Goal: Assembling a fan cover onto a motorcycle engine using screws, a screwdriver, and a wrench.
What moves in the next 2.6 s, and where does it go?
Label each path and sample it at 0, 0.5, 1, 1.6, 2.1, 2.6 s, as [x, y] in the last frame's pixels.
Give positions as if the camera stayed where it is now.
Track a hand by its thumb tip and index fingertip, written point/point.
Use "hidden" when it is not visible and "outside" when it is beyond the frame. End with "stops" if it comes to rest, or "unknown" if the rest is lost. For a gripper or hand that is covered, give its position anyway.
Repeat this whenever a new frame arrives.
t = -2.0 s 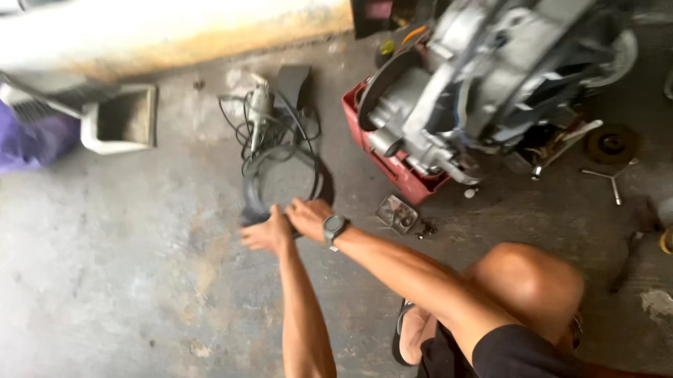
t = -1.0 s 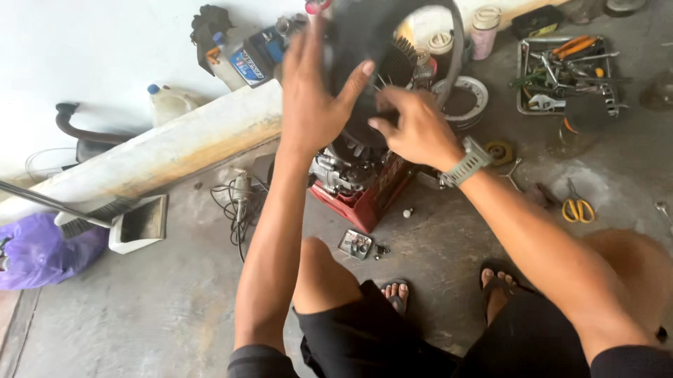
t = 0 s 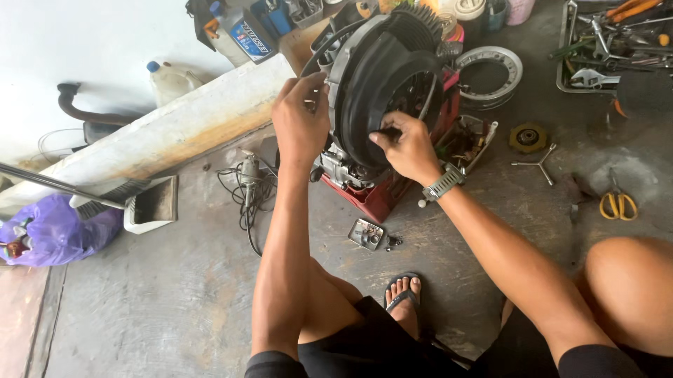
black round fan cover: [387, 103] [384, 84] [383, 77] [386, 77] [389, 77] [384, 73]
left hand: [323, 88]/[324, 73] [320, 88]/[321, 76] [335, 82]/[332, 68] [353, 87]/[341, 63] [353, 83]/[344, 66] [355, 85]/[344, 68]
right hand: [373, 135]/[379, 130] [368, 116]/[376, 112] [362, 115]/[364, 112] [359, 115]/[370, 118] [366, 108]/[370, 113] [367, 109]/[373, 113]

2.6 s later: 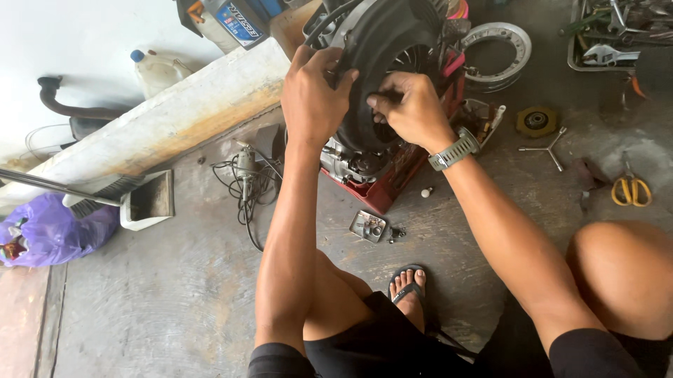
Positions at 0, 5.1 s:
black round fan cover: [387, 59] [367, 128]
left hand: [355, 74]/[342, 54] [352, 103]/[345, 106]
right hand: [368, 100]/[375, 104] [400, 246]/[402, 241]

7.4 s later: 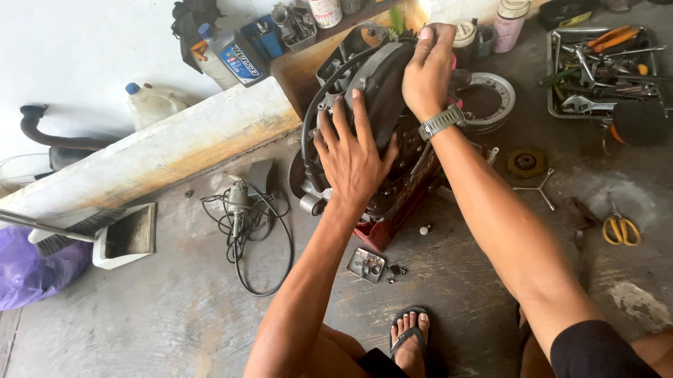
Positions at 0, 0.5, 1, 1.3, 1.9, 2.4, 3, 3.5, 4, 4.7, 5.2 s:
black round fan cover: [389, 107] [391, 108] [388, 114] [383, 115] stops
small metal screw: hidden [414, 35] [374, 80] [368, 80] [369, 81] [368, 81] stops
right hand: [429, 30]/[424, 33] [424, 36]/[420, 31] [385, 85]/[375, 78] [378, 83]/[372, 78] [378, 84]/[377, 79] [372, 79]/[377, 80] [368, 84]/[377, 81] [373, 82]/[374, 81] [373, 80]/[375, 81] [366, 81]/[377, 82] [367, 78]/[378, 81]

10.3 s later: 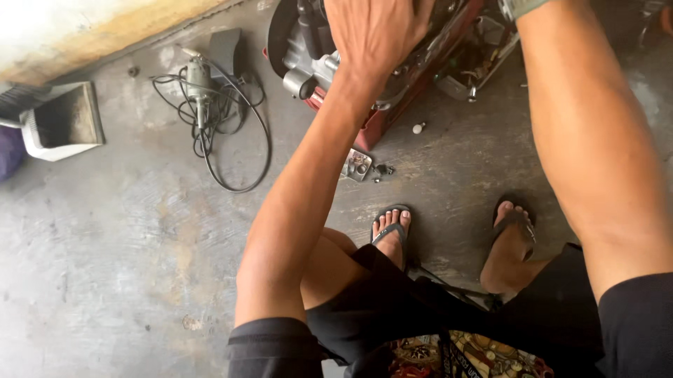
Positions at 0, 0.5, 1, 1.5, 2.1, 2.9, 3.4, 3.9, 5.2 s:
small metal screw: hidden hidden [390, 171] [385, 171] [409, 141] [489, 26] outside [389, 21] [398, 16]

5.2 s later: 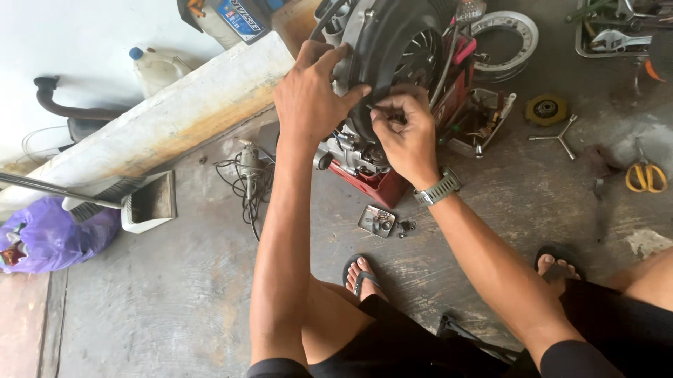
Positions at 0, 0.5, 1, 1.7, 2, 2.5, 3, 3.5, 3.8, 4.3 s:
small metal screw: [370, 107] [355, 117] [350, 116] stops
right hand: [376, 113]/[379, 108] [363, 122]/[362, 120] [355, 122]/[356, 118] stops

